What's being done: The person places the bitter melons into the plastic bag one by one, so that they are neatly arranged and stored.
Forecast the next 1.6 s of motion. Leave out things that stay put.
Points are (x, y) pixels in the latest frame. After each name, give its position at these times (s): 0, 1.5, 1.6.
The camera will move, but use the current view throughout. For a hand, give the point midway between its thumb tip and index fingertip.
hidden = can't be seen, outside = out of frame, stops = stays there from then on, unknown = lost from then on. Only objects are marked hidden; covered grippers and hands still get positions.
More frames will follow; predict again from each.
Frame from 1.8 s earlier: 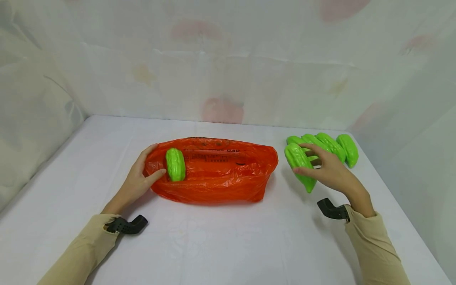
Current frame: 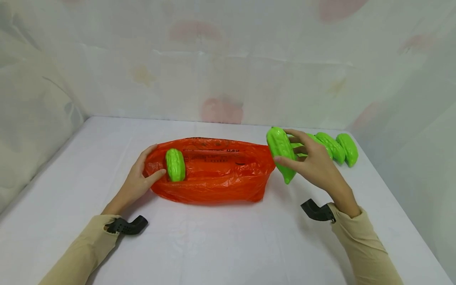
green bitter melon: (282, 154) (246, 147) hidden
right hand: (274, 145) (237, 138) unknown

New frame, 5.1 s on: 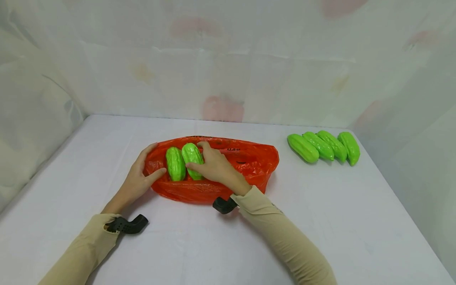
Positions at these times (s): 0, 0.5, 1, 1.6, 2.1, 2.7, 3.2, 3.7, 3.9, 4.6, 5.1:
right hand: (186, 154) (186, 154) (187, 158) (187, 159) (190, 158) (195, 156) (203, 154) (214, 149) (218, 146) (236, 137) (249, 131)

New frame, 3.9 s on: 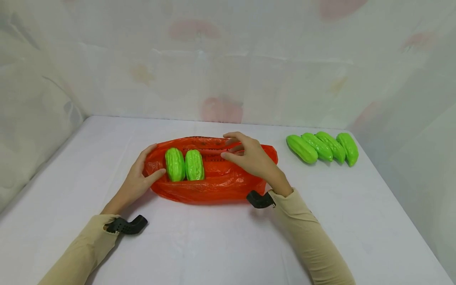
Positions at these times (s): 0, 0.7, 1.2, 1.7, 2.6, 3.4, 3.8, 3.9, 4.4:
right hand: (217, 147) (234, 137) (248, 131) (263, 128) (277, 132) (286, 138) (289, 140) unknown

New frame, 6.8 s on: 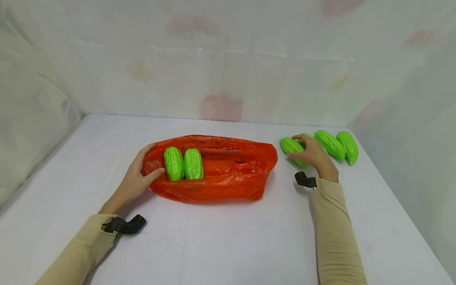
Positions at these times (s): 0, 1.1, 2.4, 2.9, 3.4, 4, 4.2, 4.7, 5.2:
green bitter melon: (294, 151) (291, 146) (287, 139) (286, 137) (281, 134) (274, 132) (271, 132) (261, 134) (252, 136)
right hand: (286, 147) (283, 142) (279, 134) (278, 132) (273, 129) (266, 128) (263, 128) (252, 130) (242, 131)

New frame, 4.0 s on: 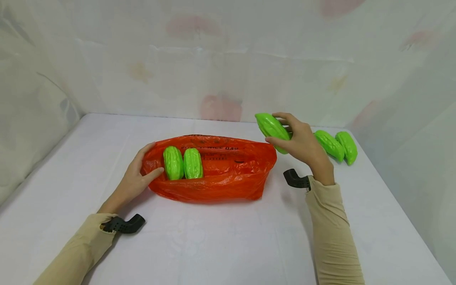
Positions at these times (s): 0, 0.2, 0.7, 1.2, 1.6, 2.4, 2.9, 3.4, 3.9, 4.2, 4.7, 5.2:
green bitter melon: (273, 132) (270, 132) (260, 134) (251, 136) (241, 138) (228, 146) (222, 152) (217, 156) (213, 160) (213, 161) (211, 166) (211, 166)
right hand: (266, 128) (263, 128) (251, 130) (242, 131) (233, 134) (220, 144) (214, 148) (210, 152) (206, 156) (207, 156) (206, 160) (206, 163)

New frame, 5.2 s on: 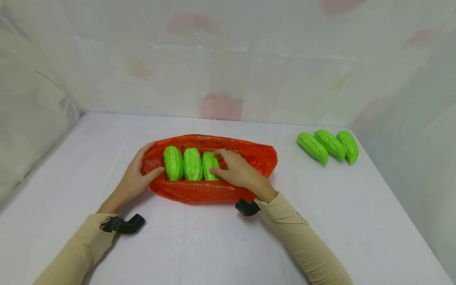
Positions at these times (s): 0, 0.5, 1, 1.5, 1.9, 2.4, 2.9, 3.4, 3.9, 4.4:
right hand: (206, 163) (208, 160) (214, 153) (230, 141) (238, 137) (250, 132) (261, 130) (270, 129) (279, 128) (288, 130)

